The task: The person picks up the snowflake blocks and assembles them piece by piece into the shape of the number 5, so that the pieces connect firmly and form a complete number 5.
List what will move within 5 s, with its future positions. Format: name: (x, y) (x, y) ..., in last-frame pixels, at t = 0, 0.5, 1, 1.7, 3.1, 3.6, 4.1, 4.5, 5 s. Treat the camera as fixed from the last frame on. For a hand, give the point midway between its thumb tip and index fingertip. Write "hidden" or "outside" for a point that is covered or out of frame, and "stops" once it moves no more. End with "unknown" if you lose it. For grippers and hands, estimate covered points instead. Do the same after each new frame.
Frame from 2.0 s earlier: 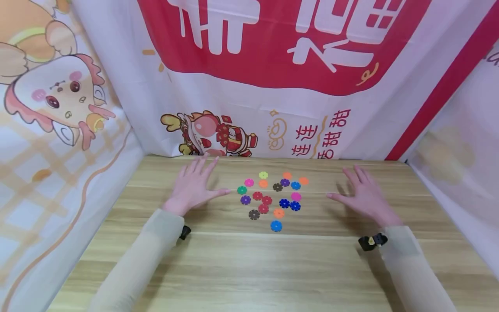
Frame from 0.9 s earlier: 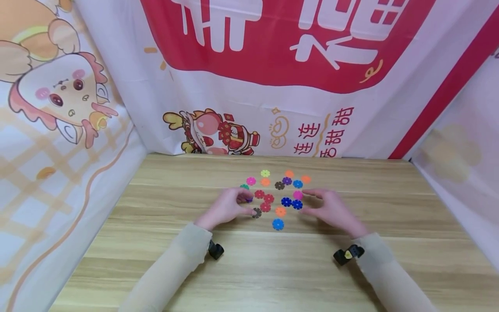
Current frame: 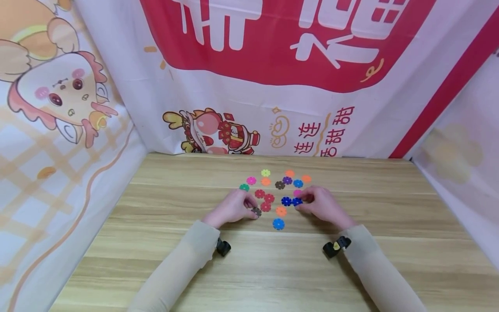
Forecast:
brown snowflake block: (257, 211) (256, 210) (261, 197) (263, 188) (273, 192) stops
dark blue snowflake block: (297, 202) (297, 200) (295, 200) (293, 193) (286, 191) (286, 189) (282, 192) stops
left hand: (254, 211) (254, 210) (257, 199) (259, 189) (270, 193) stops
right hand: (292, 201) (292, 200) (291, 201) (292, 190) (284, 186) (285, 183) (277, 189) stops

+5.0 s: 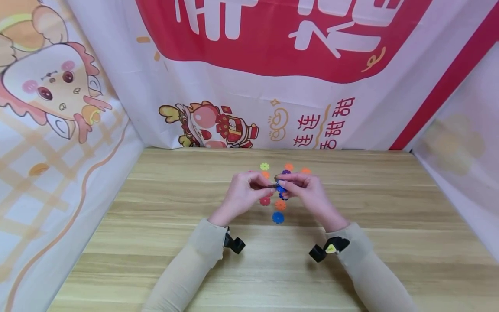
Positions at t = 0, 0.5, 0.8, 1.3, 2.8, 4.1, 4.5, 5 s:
brown snowflake block: (272, 185) (271, 184) (272, 185) (267, 183) (263, 188) (266, 189) (262, 190) (260, 189)
dark blue snowflake block: (281, 186) (281, 184) (282, 185) (276, 183) (273, 188) (275, 190) (272, 190) (271, 189)
pink snowflake block: (298, 185) (298, 185) (298, 185) (298, 185) (294, 182) (286, 188) (283, 189) (282, 189)
right hand: (275, 180) (275, 184) (275, 183) (293, 171) (291, 185) (283, 188) (280, 189) (279, 189)

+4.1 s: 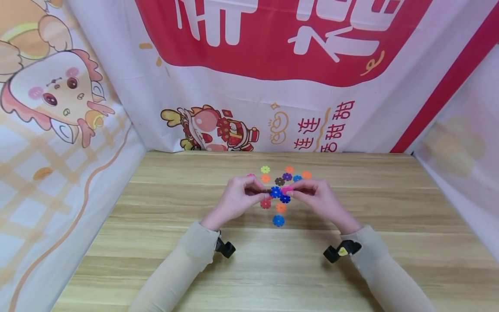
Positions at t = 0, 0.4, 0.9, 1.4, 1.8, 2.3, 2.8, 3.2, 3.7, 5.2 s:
brown snowflake block: (266, 192) (262, 192) (260, 191) (261, 194) (263, 192) (266, 194) (264, 195) (253, 191) (249, 193) (254, 196)
dark blue snowflake block: (275, 192) (272, 193) (271, 192) (272, 195) (274, 194) (276, 193) (274, 196) (263, 192) (259, 193) (265, 197)
pink snowflake block: (286, 191) (283, 191) (282, 191) (282, 192) (283, 191) (285, 190) (283, 192) (272, 190) (268, 193) (274, 196)
light blue snowflake block: (278, 220) (278, 220) (278, 220) (278, 220) (278, 220) (278, 220) (278, 220) (278, 220) (278, 220) (284, 197)
right hand: (283, 191) (280, 192) (279, 192) (279, 193) (278, 194) (281, 192) (279, 194) (275, 208) (274, 219) (281, 192)

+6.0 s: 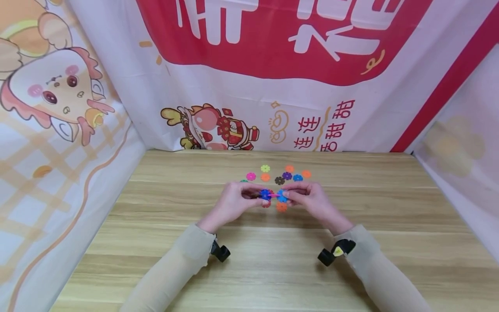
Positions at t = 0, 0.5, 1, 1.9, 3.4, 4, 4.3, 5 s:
dark blue snowflake block: (285, 197) (285, 197) (286, 198) (289, 198) (293, 192) stops
right hand: (279, 191) (285, 183) (279, 194) (283, 199) (291, 188) stops

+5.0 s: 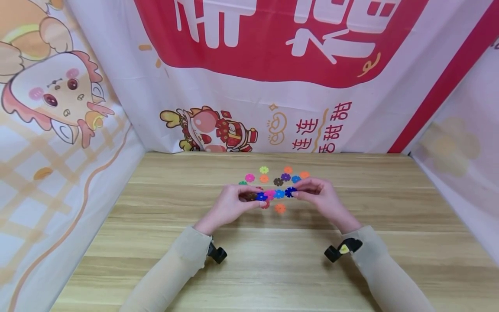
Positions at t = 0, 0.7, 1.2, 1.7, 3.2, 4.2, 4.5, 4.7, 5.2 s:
brown snowflake block: (252, 197) (250, 196) (248, 197) hidden hidden (259, 236) (254, 233) (252, 235) (252, 237)
dark blue snowflake block: (262, 197) (260, 196) (258, 197) (251, 200) (254, 200) (259, 228) (254, 225) (252, 226) (252, 228)
pink snowflake block: (271, 195) (269, 194) (267, 196) (260, 199) (263, 198) (260, 219) (254, 216) stops
light blue snowflake block: (279, 194) (279, 195) (276, 197) (270, 199) (271, 197) (263, 210) (255, 207) stops
dark blue snowflake block: (290, 192) (289, 193) (286, 195) (278, 198) (279, 195) (265, 201) (256, 199) stops
left hand: (261, 198) (260, 196) (263, 196) (268, 198) (270, 198) (260, 200) (251, 198) stops
right hand: (289, 190) (289, 190) (284, 193) (277, 195) (278, 193) (266, 194) (273, 201) (274, 207) (275, 207)

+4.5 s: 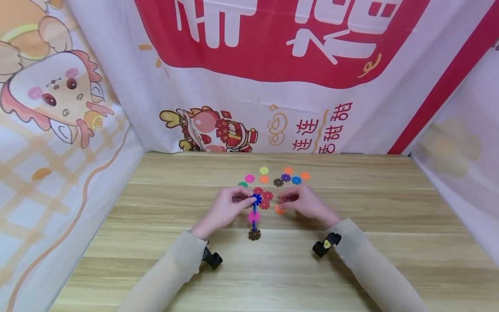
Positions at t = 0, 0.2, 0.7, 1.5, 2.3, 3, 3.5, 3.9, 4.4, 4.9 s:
orange snowflake block: (280, 210) (280, 208) (280, 207) (268, 201) (266, 202) (266, 200) (264, 201) (260, 203) stops
right hand: (273, 202) (275, 208) (275, 208) (266, 201) (263, 202) (263, 202) (264, 199) (262, 192) (252, 191) (254, 191)

